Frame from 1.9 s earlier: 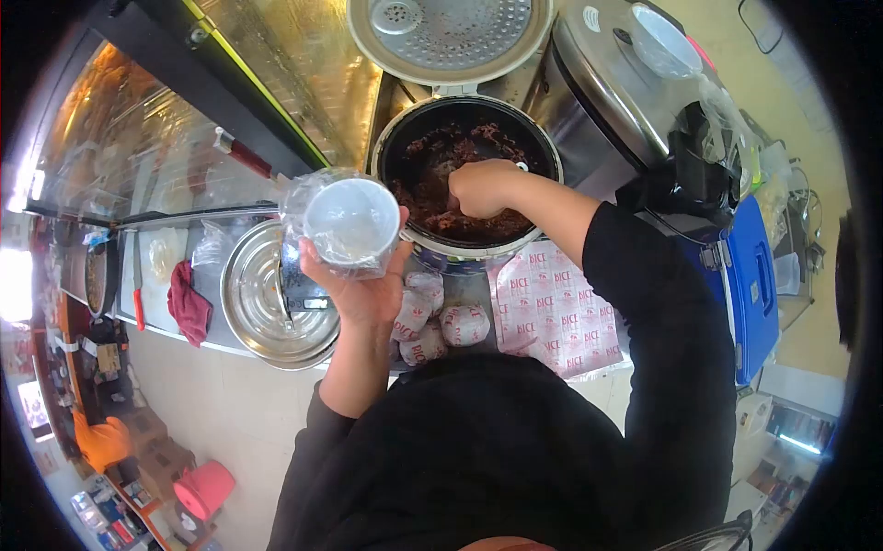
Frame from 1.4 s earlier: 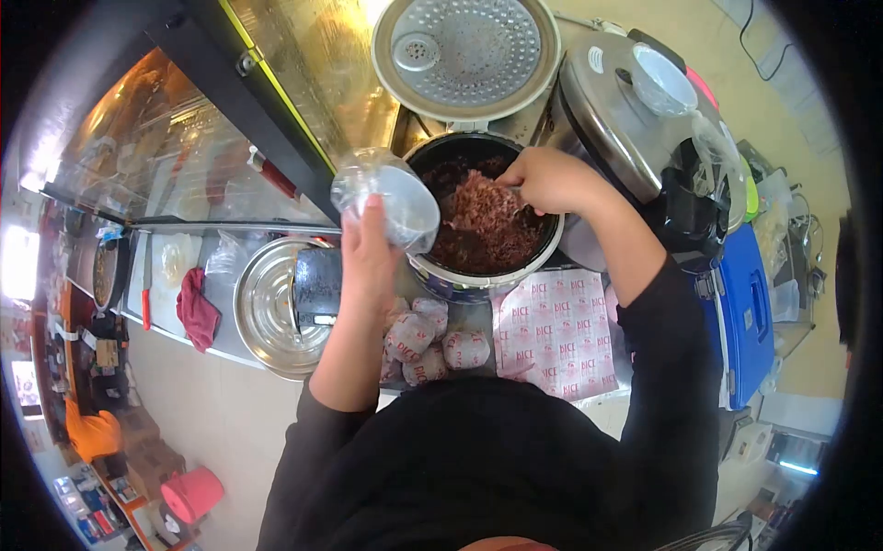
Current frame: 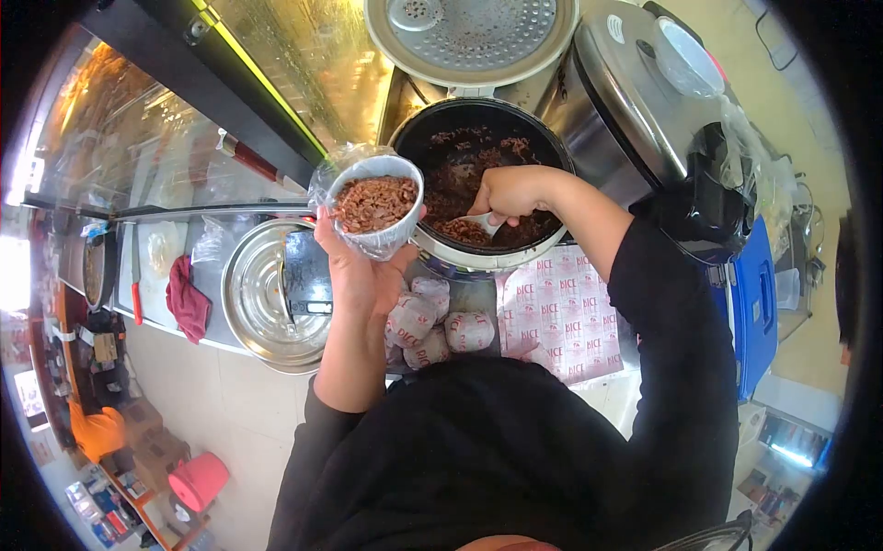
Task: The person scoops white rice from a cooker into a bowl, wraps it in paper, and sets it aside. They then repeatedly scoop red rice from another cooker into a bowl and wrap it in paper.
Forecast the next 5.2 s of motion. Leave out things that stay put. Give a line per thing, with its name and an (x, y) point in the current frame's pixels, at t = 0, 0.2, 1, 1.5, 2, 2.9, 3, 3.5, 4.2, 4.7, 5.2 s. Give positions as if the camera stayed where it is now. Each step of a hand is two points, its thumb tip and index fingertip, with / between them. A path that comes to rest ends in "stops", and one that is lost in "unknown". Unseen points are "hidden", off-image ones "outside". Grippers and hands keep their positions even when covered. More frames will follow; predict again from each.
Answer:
small white bowl lined with plastic film: (377, 207) (378, 207) (439, 191) (377, 204) (435, 190) (429, 169) (431, 171) (515, 299) (577, 333) (530, 305) (494, 306)
white plastic rice paddle: (484, 223) (490, 223) (455, 173) (476, 180) (496, 154) (446, 173) (449, 171) (507, 178) stops
white wrapping paper with red RICE print: (560, 317) (560, 317) (560, 317) (560, 317) (560, 317) (560, 317) (560, 317) (560, 317) (560, 317) (572, 331) (566, 323)
portion of red rice: (375, 202) (376, 205) (471, 179) (396, 190) (476, 177) (563, 312) (570, 324) (597, 378) (624, 370) (633, 367) (633, 367)
left hand: (315, 207)/(378, 179) (319, 210)/(376, 183) (391, 169)/(427, 154) (322, 206)/(341, 178) (402, 166)/(406, 154) (412, 158)/(413, 134) (424, 159)/(416, 132) (488, 300)/(513, 269) (578, 354)/(597, 326) (540, 327)/(523, 300) (563, 364)/(567, 350)
right hand: (499, 222)/(475, 221) (504, 221)/(479, 220) (510, 209)/(477, 169) (474, 209)/(477, 206) (542, 179)/(521, 148) (493, 205)/(461, 175) (499, 198)/(463, 170) (606, 304)/(604, 298) (589, 385)/(585, 375) (596, 383)/(592, 382) (590, 332)/(603, 314)

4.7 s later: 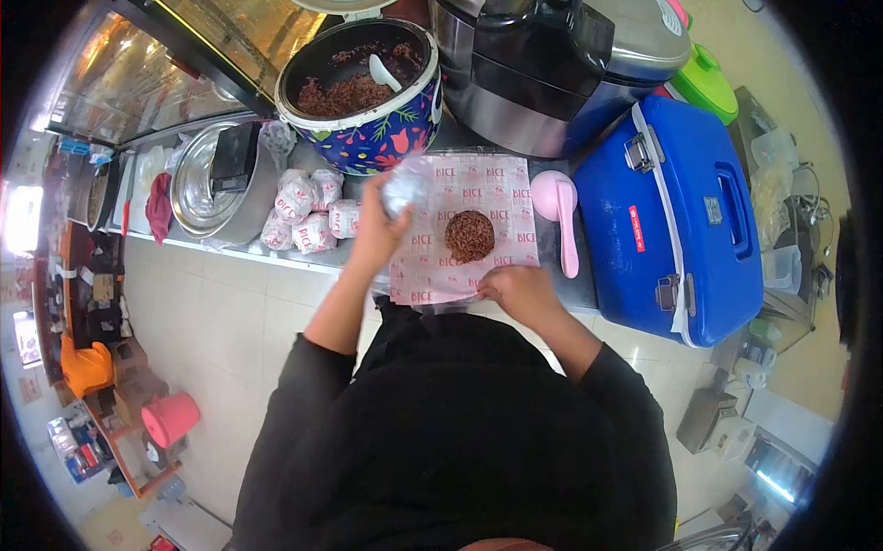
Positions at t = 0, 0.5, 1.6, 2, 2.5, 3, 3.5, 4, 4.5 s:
small white bowl lined with plastic film: (407, 190) (365, 184) stops
white wrapping paper with red RICE print: (465, 230) (462, 223) (472, 209) (473, 209) (477, 223) (469, 228) (473, 225) (453, 227) (379, 259)
left hand: (411, 209)/(388, 175) (438, 255)/(447, 242) (467, 220)/(429, 176) (469, 221)/(432, 163) (449, 216)/(454, 199) (429, 249)/(442, 235) (439, 231)/(437, 223) (433, 196)/(447, 203) (366, 231)/(372, 230)
right hand: (490, 292)/(488, 293) (483, 230)/(501, 212) (497, 175)/(503, 174) (495, 181)/(495, 174) (519, 243)/(507, 237) (510, 250)/(502, 239) (500, 228)/(500, 216) (475, 234)/(466, 204) (405, 256)/(400, 229)

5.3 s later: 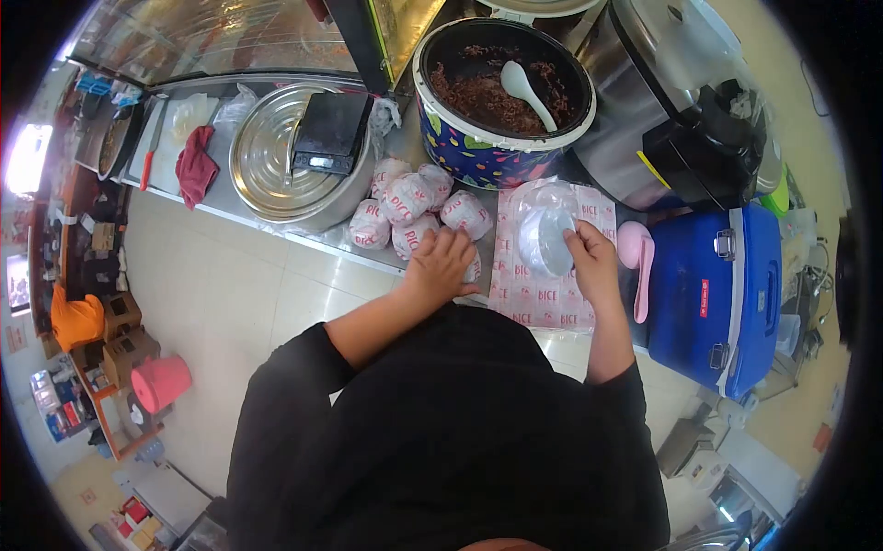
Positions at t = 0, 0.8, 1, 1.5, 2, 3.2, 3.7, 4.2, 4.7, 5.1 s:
small white bowl lined with plastic film: (548, 240) (347, 117) (355, 98) (367, 86) (360, 89) (376, 85) (386, 56) (462, 42) (380, 62) (379, 65)
white plastic rice paddle: (524, 94) (517, 74) (524, 59) (527, 68) (503, 80) (517, 98) (518, 100) outside (506, 109) (501, 73)
white wrapping paper with red RICE print: (462, 264) (463, 247) stops
portion of red rice: hidden hidden hidden hidden hidden hidden (489, 102) (465, 43) (381, 60) (380, 63)
left hand: (474, 282)/(464, 245) (274, 129)/(363, 92) (282, 103)/(350, 66) (295, 86)/(356, 58) (283, 96)/(346, 62) (305, 85)/(373, 64) (347, 49)/(359, 48) (411, 21)/(473, 36) (319, 61)/(367, 43) (320, 66)/(371, 49)
right hand: (566, 231)/(559, 229) (539, 78)/(538, 80) (535, 58)/(541, 67) (536, 95)/(536, 94) (523, 77)/(525, 82) (518, 100)/(518, 107) (525, 93)/(517, 89) (557, 6)/outside (507, 113)/(508, 111) (521, 75)/(515, 79)

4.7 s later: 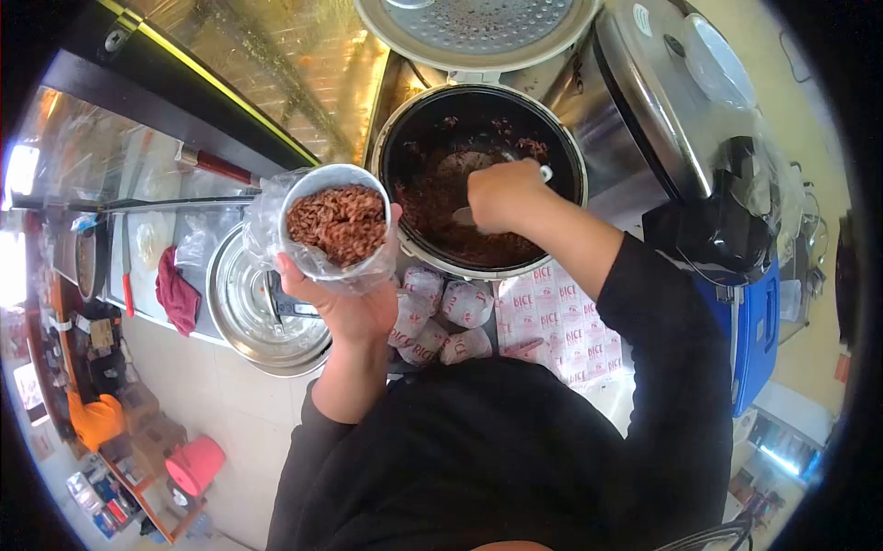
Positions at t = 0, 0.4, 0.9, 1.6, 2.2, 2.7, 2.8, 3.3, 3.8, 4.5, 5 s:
small white bowl lined with plastic film: (337, 225) (336, 227) (337, 222) (439, 201) (395, 195) (379, 193) (397, 192) (430, 194) (367, 191) (356, 200) (429, 187)
white plastic rice paddle: (487, 207) (474, 166) (462, 208) (486, 149) (512, 199) (497, 197) (517, 171) (512, 168) (517, 166) (471, 193) (540, 163)
portion of red rice: (337, 223) (336, 226) (337, 221) (451, 189) (406, 189) (388, 184) (407, 181) (427, 192) (390, 189) (364, 192) (432, 178)
left hand: (267, 259)/(311, 192) (270, 262)/(320, 198) (270, 254)/(316, 193) (379, 187)/(430, 168) (336, 194)/(369, 167) (317, 197)/(349, 167) (336, 188)/(370, 162) (357, 182)/(425, 146) (344, 206)/(320, 159) (292, 212)/(315, 178) (360, 178)/(415, 144)
right hand: (490, 218)/(489, 206) (498, 168)/(491, 168) (478, 210)/(454, 199) (559, 192)/(523, 139) (540, 198)/(527, 192) (528, 202)/(508, 187) (555, 184)/(535, 161) (565, 228)/(536, 163) (567, 180)/(539, 167) (495, 202)/(476, 186) (583, 212)/(567, 146)

